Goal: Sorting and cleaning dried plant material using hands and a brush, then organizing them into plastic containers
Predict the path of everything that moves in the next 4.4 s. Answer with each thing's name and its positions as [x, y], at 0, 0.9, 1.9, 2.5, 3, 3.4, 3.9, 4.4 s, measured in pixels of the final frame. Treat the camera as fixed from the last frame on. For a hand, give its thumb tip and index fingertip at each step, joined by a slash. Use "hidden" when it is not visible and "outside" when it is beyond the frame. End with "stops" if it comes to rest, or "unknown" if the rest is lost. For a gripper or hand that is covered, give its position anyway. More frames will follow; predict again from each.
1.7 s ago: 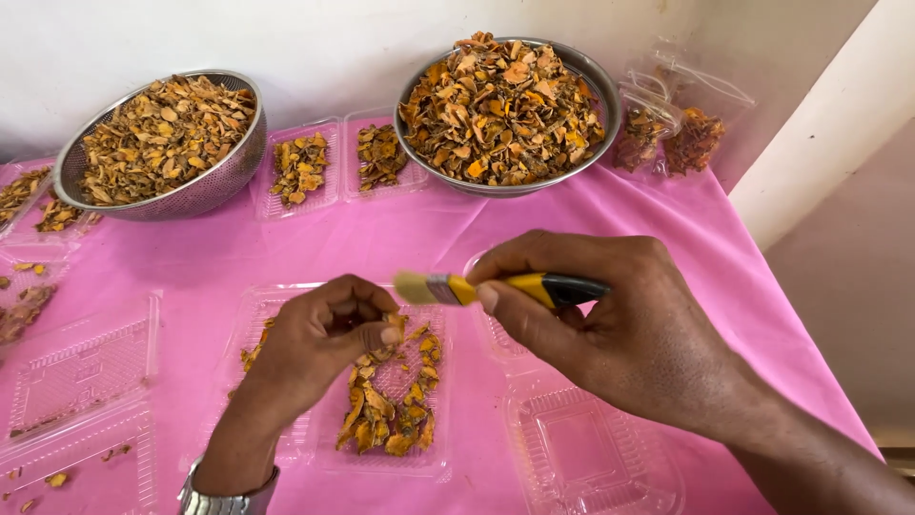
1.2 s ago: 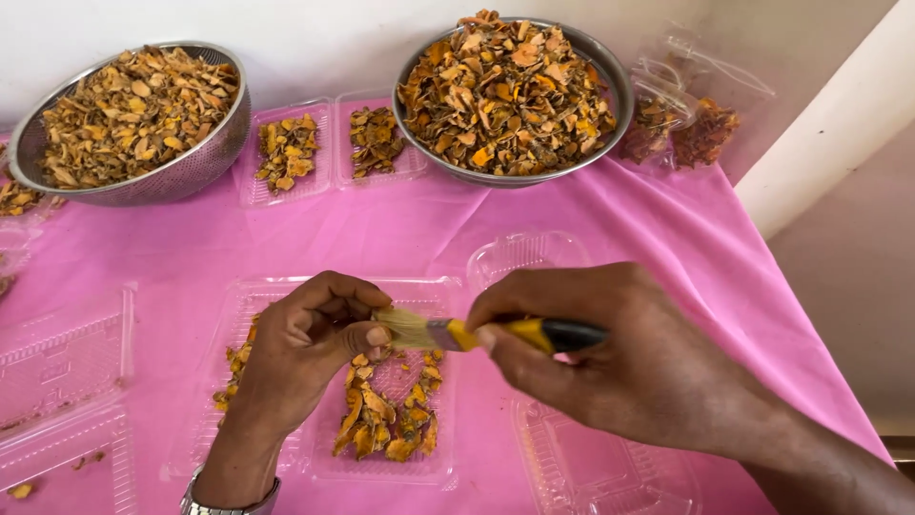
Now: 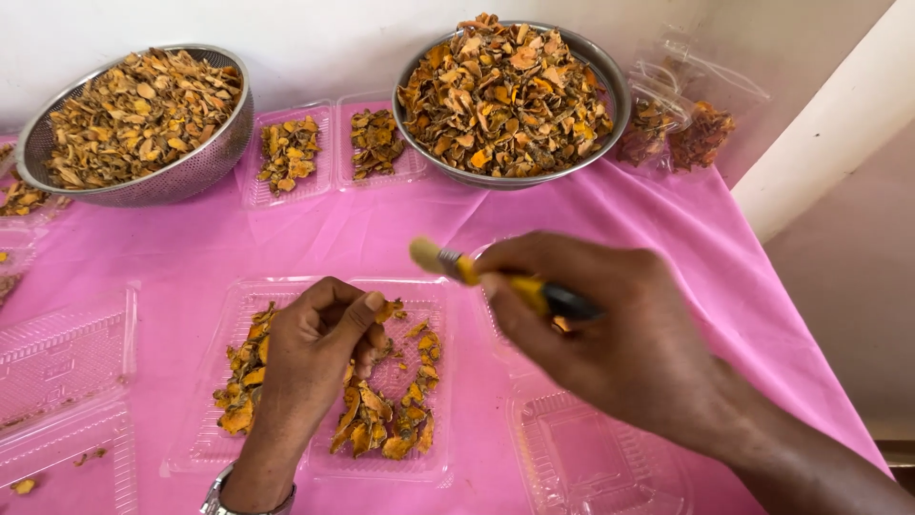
yellow and black paintbrush: [503, 280] [739, 186] [456, 329] [497, 306] [618, 258] [659, 240] [611, 253] [509, 361]
left hand: [380, 304]/[382, 319] [370, 360]/[366, 340] [371, 297]/[388, 292] [378, 307]/[397, 303] [505, 302]/[485, 333] [346, 384]/[364, 353] [355, 412]/[357, 409] [371, 350]/[381, 337]
right hand: [483, 298]/[471, 279] [822, 226]/[780, 210] [454, 346]/[441, 329] [486, 324]/[463, 305] [590, 275]/[564, 242] [614, 252]/[592, 229] [596, 266]/[566, 240] [498, 376]/[484, 367]

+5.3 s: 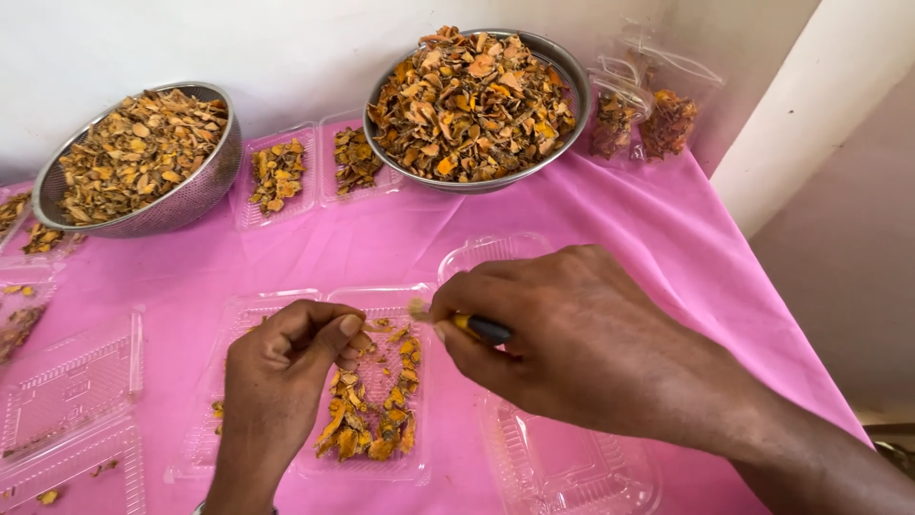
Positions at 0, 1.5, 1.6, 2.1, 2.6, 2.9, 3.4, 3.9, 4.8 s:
yellow and black paintbrush: [460, 320] [537, 244] [537, 245] [426, 303] [472, 291] [557, 213] [538, 237] [472, 312] [451, 289]
dried turmeric slice: hidden hidden hidden [386, 325] [381, 308] [498, 283] hidden hidden hidden
left hand: [355, 323]/[364, 322] [331, 350]/[350, 328] [347, 349]/[349, 330] [370, 323]/[375, 311] [372, 312]/[374, 296] [487, 283]/[491, 300] [390, 375]/[409, 365] [382, 337]/[390, 336] [372, 340]/[376, 327]
right hand: [446, 331]/[434, 327] [519, 245]/[505, 244] [519, 248]/[505, 249] [413, 324]/[398, 297] [457, 301]/[449, 307] [532, 211]/[523, 199] [518, 246]/[502, 229] [451, 332]/[453, 325] [436, 306]/[415, 287]

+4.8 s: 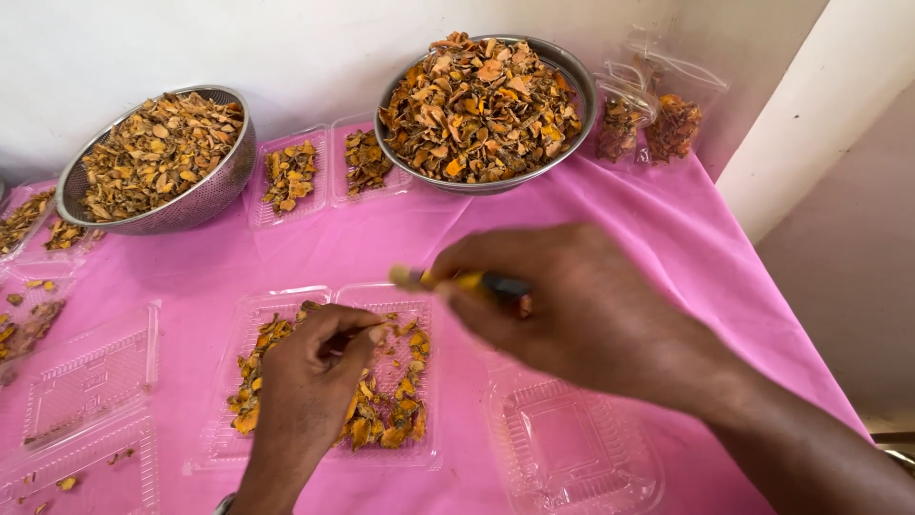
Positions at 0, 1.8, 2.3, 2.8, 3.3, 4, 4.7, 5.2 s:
yellow and black paintbrush: [460, 283] hidden [513, 282] [394, 387] [390, 372] [442, 307] [630, 213] [553, 280]
dried turmeric slice: hidden hidden hidden [347, 391] [348, 378] [360, 372] [480, 313] hidden
left hand: [381, 336]/[385, 324] [394, 444]/[382, 414] [362, 426]/[379, 395] [358, 408]/[380, 382] [343, 378]/[345, 350] [362, 380]/[367, 358] [468, 313]/[477, 309] [382, 365]/[387, 366]

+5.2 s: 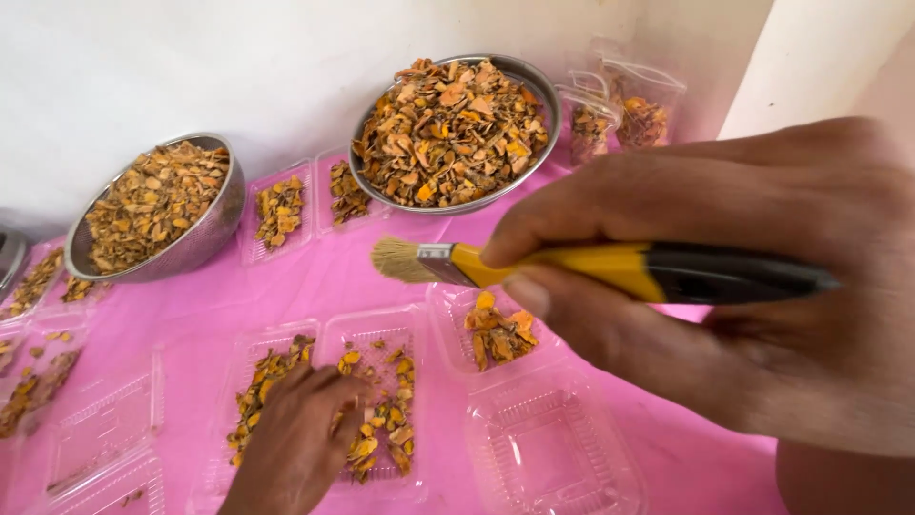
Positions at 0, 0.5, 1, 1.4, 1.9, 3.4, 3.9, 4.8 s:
yellow and black paintbrush: [472, 335] [440, 376] [417, 405] [377, 398] [395, 386] [445, 345] [420, 357] [472, 317]
dried turmeric slice: hidden hidden [369, 413] [348, 383] [360, 378] hidden hidden hidden
left hand: [369, 400]/[376, 400] [369, 427]/[367, 423] [356, 415]/[379, 394] [351, 395]/[342, 377] [350, 395]/[352, 369] [380, 369]/[382, 366] [388, 354]/[391, 353] [365, 382]/[376, 363]

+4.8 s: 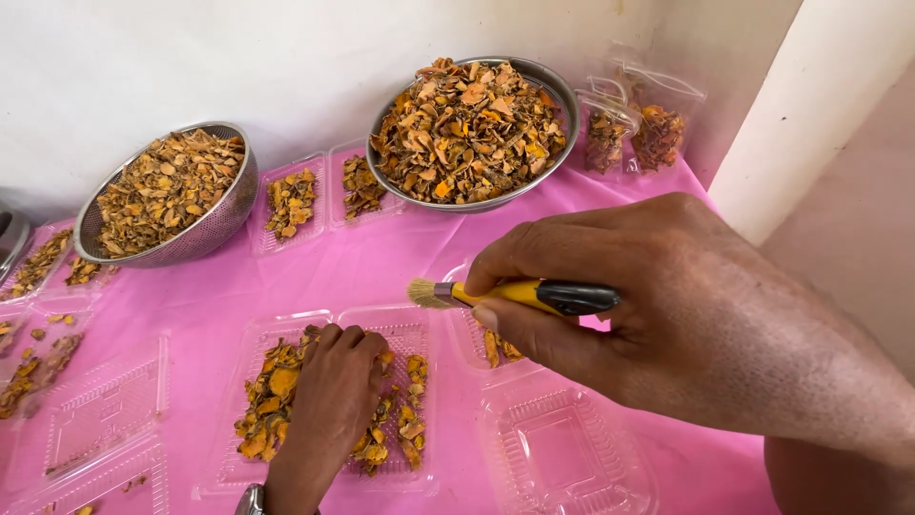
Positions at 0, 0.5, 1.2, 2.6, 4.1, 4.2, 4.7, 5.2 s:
yellow and black paintbrush: [509, 295] [426, 326] [432, 310] [502, 262] [410, 355] [444, 306] [550, 239] [527, 260]
dried turmeric slice: hidden hidden hidden hidden [369, 372] [404, 361] hidden hidden
left hand: [371, 372]/[382, 354] [389, 358]/[387, 359] [386, 354]/[384, 339] [345, 452]/[347, 447] [368, 385]/[367, 375] [404, 369]/[403, 359] [384, 397]/[396, 377] [369, 473]/[381, 448]
right hand: [483, 313]/[467, 306] [409, 348]/[410, 342] [418, 324]/[432, 333] [482, 266]/[477, 280] [405, 370]/[397, 371] [428, 327]/[419, 329] [522, 257]/[504, 258] [492, 273]/[481, 274]

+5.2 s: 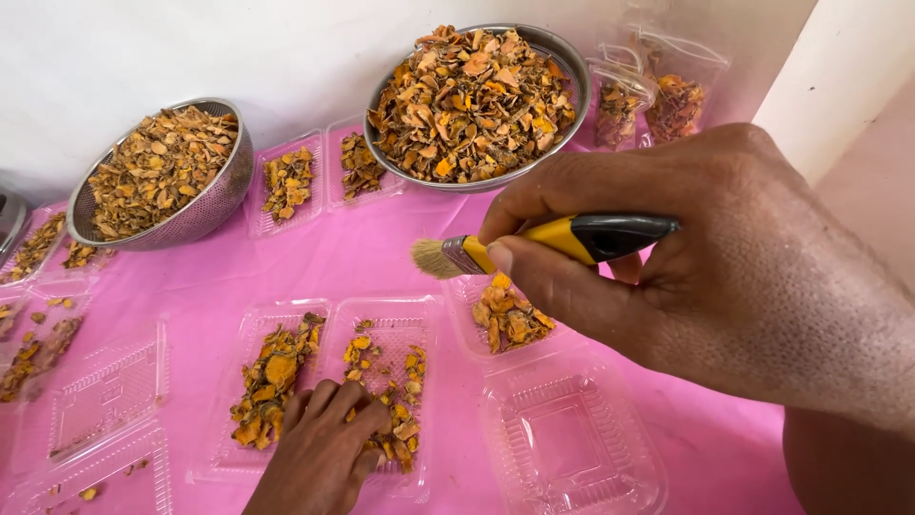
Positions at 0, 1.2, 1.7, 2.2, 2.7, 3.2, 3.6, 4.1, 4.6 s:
yellow and black paintbrush: [535, 245] [388, 400] [385, 358] [403, 384] [540, 258] [524, 256] [509, 273] [435, 325] [386, 367]
dried turmeric slice: hidden [353, 398] [358, 385] [358, 378] [509, 313] hidden hidden hidden hidden
dried turmeric slice: hidden hidden hidden hidden hidden hidden hidden [376, 354] [346, 356]
left hand: [373, 457]/[384, 433] [352, 390]/[352, 386] [347, 384]/[349, 371] [346, 371]/[346, 361] [507, 301]/[498, 312] [332, 373]/[359, 330] [342, 372]/[364, 338] [371, 358]/[369, 356] [345, 356]/[342, 347]
right hand: [496, 258]/[484, 260] [391, 410]/[388, 408] [374, 375]/[374, 371] [398, 390]/[415, 390] [499, 286]/[488, 263] [494, 270]/[490, 272] [480, 286]/[472, 292] [427, 343]/[430, 340] [386, 376]/[395, 372]

